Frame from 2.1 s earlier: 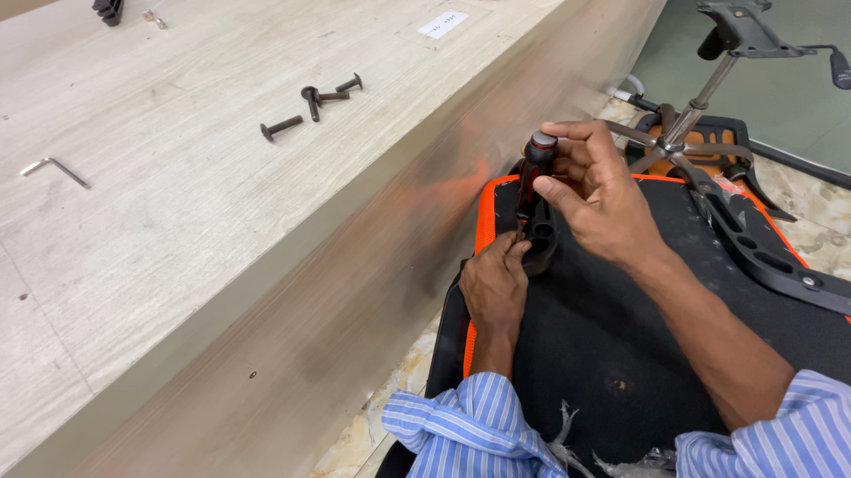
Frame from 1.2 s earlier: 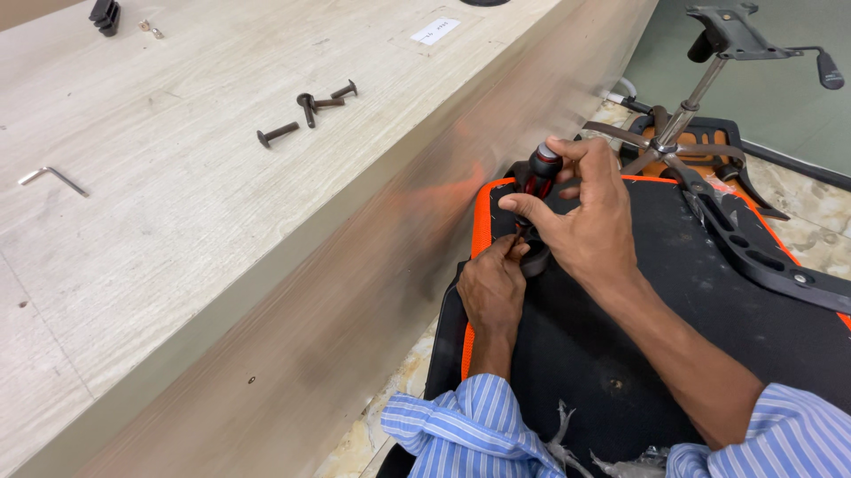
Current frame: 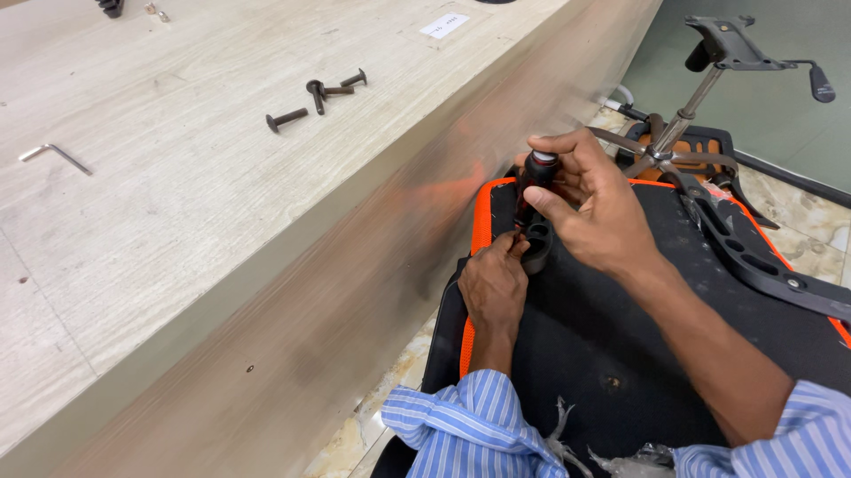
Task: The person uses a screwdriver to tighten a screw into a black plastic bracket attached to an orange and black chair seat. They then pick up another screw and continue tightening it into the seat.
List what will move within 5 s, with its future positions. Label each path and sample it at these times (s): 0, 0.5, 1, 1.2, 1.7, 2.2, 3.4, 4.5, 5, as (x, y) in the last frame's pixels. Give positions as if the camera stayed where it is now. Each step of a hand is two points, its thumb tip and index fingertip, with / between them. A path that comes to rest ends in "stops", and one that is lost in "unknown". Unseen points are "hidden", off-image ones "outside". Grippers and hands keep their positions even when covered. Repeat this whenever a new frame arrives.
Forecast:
red and black screwdriver: (531, 197) (537, 194) (543, 189) (540, 186) (540, 187) (542, 189) (541, 181) (533, 184) (524, 193)
right hand: (524, 194)/(531, 144) (533, 182)/(535, 142) (534, 180)/(568, 132) (542, 179)/(557, 129) (531, 179)/(561, 136) (521, 191)/(558, 133) (545, 176)/(563, 123) (534, 176)/(556, 125) (529, 193)/(525, 143)

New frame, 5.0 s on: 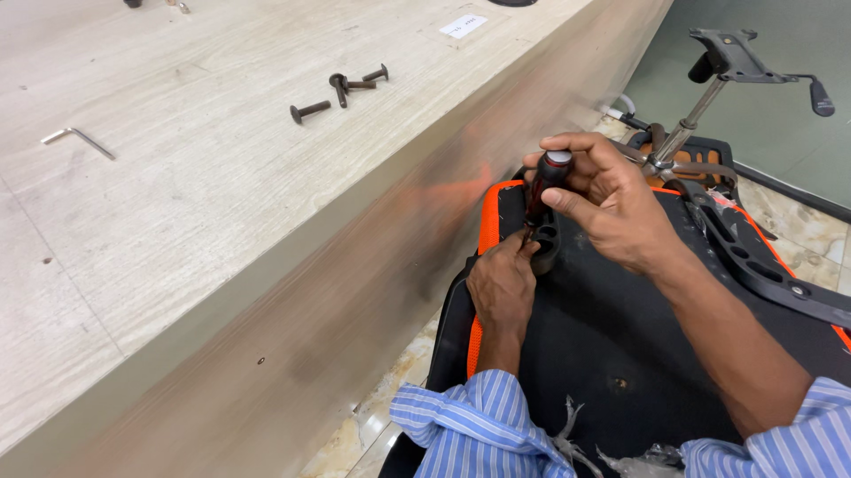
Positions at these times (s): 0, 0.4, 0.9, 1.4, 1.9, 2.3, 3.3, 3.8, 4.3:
red and black screwdriver: (541, 197) (550, 194) (551, 189) (552, 189) (555, 191) (567, 193) (540, 196) (556, 196) (560, 191)
right hand: (547, 196)/(544, 147) (541, 186)/(560, 130) (526, 195)/(578, 140) (565, 188)/(567, 139) (557, 191)/(583, 129) (543, 198)/(579, 169) (531, 210)/(534, 187) (532, 223)/(554, 194) (534, 210)/(550, 191)

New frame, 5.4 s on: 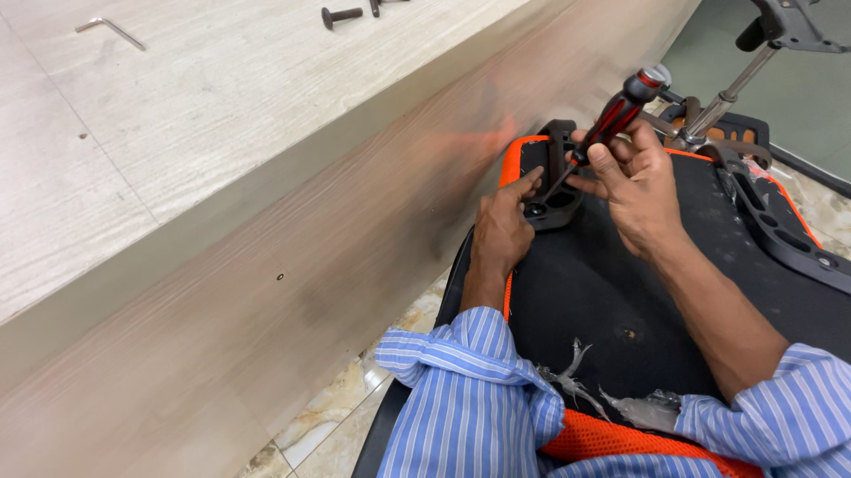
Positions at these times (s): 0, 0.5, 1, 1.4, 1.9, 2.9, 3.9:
left hand: (515, 212)/(538, 165) (522, 224)/(549, 174) (544, 197)/(550, 183) (550, 187)/(552, 176) (552, 186)/(549, 177) (549, 191)/(549, 183) (557, 197)/(555, 185)
right hand: (593, 147)/(598, 124) (578, 153)/(591, 122) (557, 154)/(588, 132) (571, 145)/(577, 115) (569, 136)/(593, 105) (572, 131)/(582, 103) (579, 139)/(600, 101)

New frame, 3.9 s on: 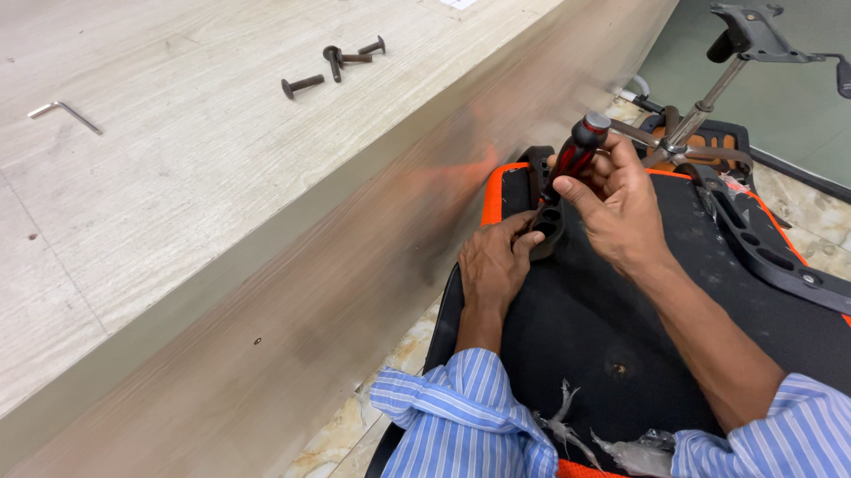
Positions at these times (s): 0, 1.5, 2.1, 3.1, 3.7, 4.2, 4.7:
red and black screwdriver: (564, 170) (569, 173) (569, 170) (578, 160) (585, 158) (578, 162) (591, 161)
left hand: (540, 233)/(537, 219) (540, 237)/(525, 229) (535, 235)/(525, 233) (545, 239)/(528, 233) (549, 234)/(533, 229) (542, 230)/(537, 222) (550, 239)/(533, 229)
right hand: (554, 181)/(573, 140) (554, 185)/(578, 145) (550, 175)/(576, 149) (564, 159)/(580, 126) (568, 165)/(600, 130) (575, 168)/(589, 129) (580, 164)/(623, 122)

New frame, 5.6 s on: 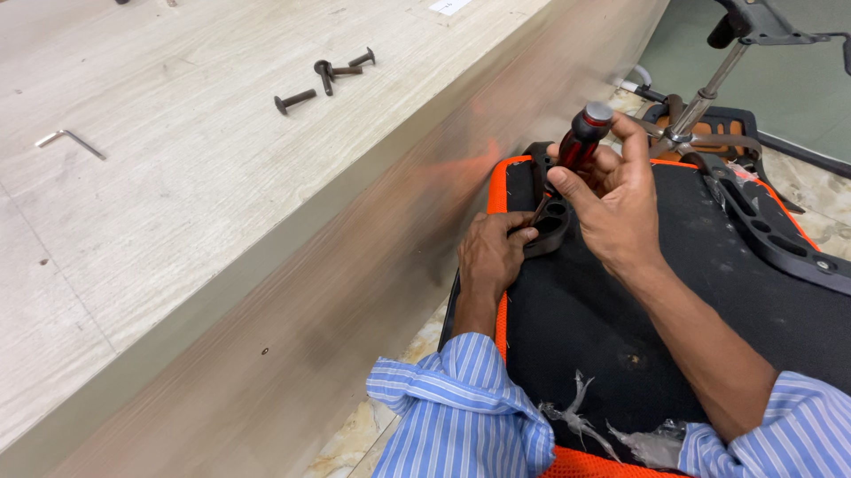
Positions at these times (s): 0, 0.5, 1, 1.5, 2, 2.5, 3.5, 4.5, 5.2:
red and black screwdriver: (566, 162) (584, 169) (579, 159) (581, 160) (578, 160) (578, 158) (569, 164) (571, 159) (544, 178)
right hand: (551, 174)/(595, 118) (549, 178)/(578, 140) (569, 169)/(581, 131) (561, 168)/(594, 126) (550, 178)/(586, 136) (568, 174)/(586, 129) (555, 177)/(571, 138) (545, 176)/(586, 116) (538, 195)/(549, 126)

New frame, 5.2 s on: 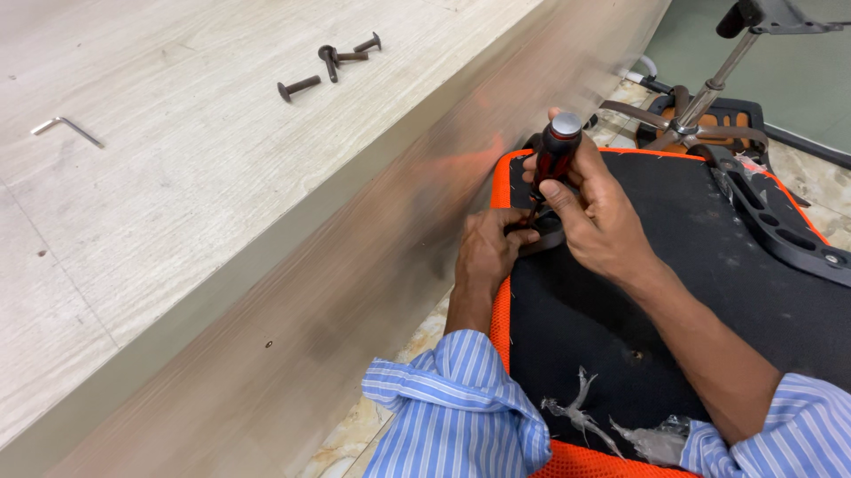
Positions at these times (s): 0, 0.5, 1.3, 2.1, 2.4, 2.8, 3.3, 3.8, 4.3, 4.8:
red and black screwdriver: (548, 170) (575, 165) (604, 159) (611, 144) (631, 110) (590, 83) (517, 90) (522, 132) (597, 141) (701, 176)
black screw: hidden hidden hidden (486, 188) (463, 149) hidden hidden hidden hidden (278, 77)
left hand: (537, 226)/(534, 209) (535, 224)/(529, 215) (542, 229)/(536, 224) (494, 189)/(487, 177) (470, 158)/(460, 139) (397, 115)/(394, 77) (298, 103)/(322, 122) (309, 103)/(291, 57) (372, 82)/(341, 51) (613, 179)/(607, 164)
right hand: (541, 188)/(553, 117) (542, 182)/(587, 113) (600, 157)/(626, 109) (622, 137)/(649, 107) (658, 112)/(677, 81) (612, 85)/(635, 59) (517, 92)/(552, 60) (522, 135)/(544, 118) (614, 134)/(624, 130) (693, 173)/(716, 160)

